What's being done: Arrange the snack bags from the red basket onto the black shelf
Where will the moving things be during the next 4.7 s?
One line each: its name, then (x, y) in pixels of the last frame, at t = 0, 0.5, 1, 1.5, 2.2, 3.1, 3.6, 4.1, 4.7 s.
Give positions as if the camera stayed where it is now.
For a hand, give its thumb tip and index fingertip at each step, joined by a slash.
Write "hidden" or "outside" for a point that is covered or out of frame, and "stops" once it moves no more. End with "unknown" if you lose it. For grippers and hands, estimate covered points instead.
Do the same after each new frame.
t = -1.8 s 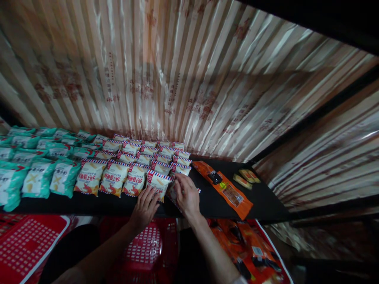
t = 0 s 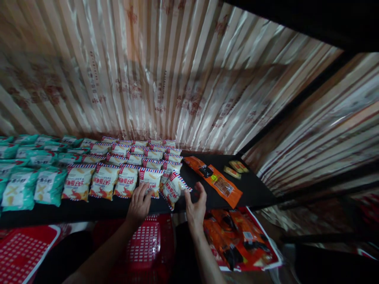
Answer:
left hand: (149, 197)/(154, 191) (149, 198)/(154, 191) (149, 198)/(154, 192) (151, 198)/(156, 190) (156, 192)/(158, 180) (159, 195)/(161, 183) (163, 199)/(166, 187) (169, 202)/(170, 188) (164, 200)/(168, 187)
right hand: (187, 190)/(198, 182) (177, 195)/(180, 189) (176, 194)/(179, 186) (174, 193)/(179, 183) (171, 185)/(178, 174) (171, 186)/(180, 176) (170, 187)/(183, 174) (169, 188)/(178, 173) (179, 188)/(184, 176)

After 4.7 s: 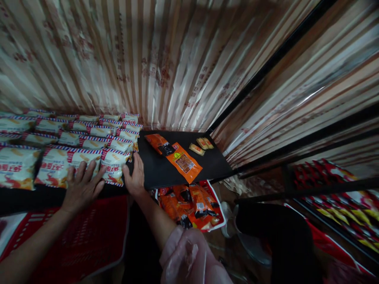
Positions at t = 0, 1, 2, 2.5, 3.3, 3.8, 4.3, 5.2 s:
white snack bag with striped edges: (85, 165) (89, 166) (91, 168) (93, 168) (95, 168) (98, 162) (83, 165) (78, 165)
left hand: (107, 182)/(107, 168) (119, 182)/(122, 168) (120, 175)/(119, 162) (120, 173)/(119, 161) (118, 174)/(117, 160) (105, 180)/(103, 164) (23, 204)/(34, 180) outside
right hand: (125, 167)/(135, 154) (128, 159)/(138, 149) (138, 132)/(139, 128) unknown

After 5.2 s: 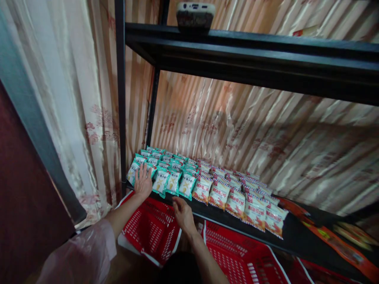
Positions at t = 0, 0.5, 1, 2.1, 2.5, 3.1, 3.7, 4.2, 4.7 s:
left hand: (149, 180)/(151, 169) (143, 182)/(146, 171) (143, 182)/(148, 174) (140, 175)/(145, 165) (142, 176)/(146, 167) (149, 180)/(153, 173) (150, 178)/(153, 169) (150, 177)/(154, 168) (155, 172)/(159, 164)
right hand: (175, 202)/(172, 198) (168, 214)/(166, 210) (174, 211)/(172, 207) (145, 165)/(141, 161) (153, 162)/(150, 159) (152, 162)/(149, 162) (160, 157)/(159, 157) stops

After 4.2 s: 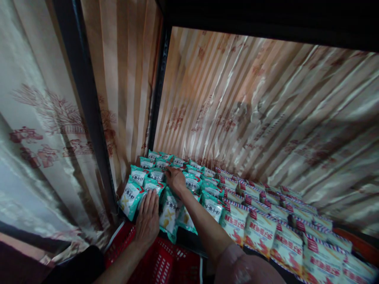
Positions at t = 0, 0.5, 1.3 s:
teal snack bag: (169, 213) (169, 213) (171, 205)
left hand: (154, 210)/(159, 195) (161, 203)/(167, 189) (179, 224)/(184, 214)
right hand: (167, 172)/(166, 167) (170, 174)/(165, 172) (177, 177)/(173, 177)

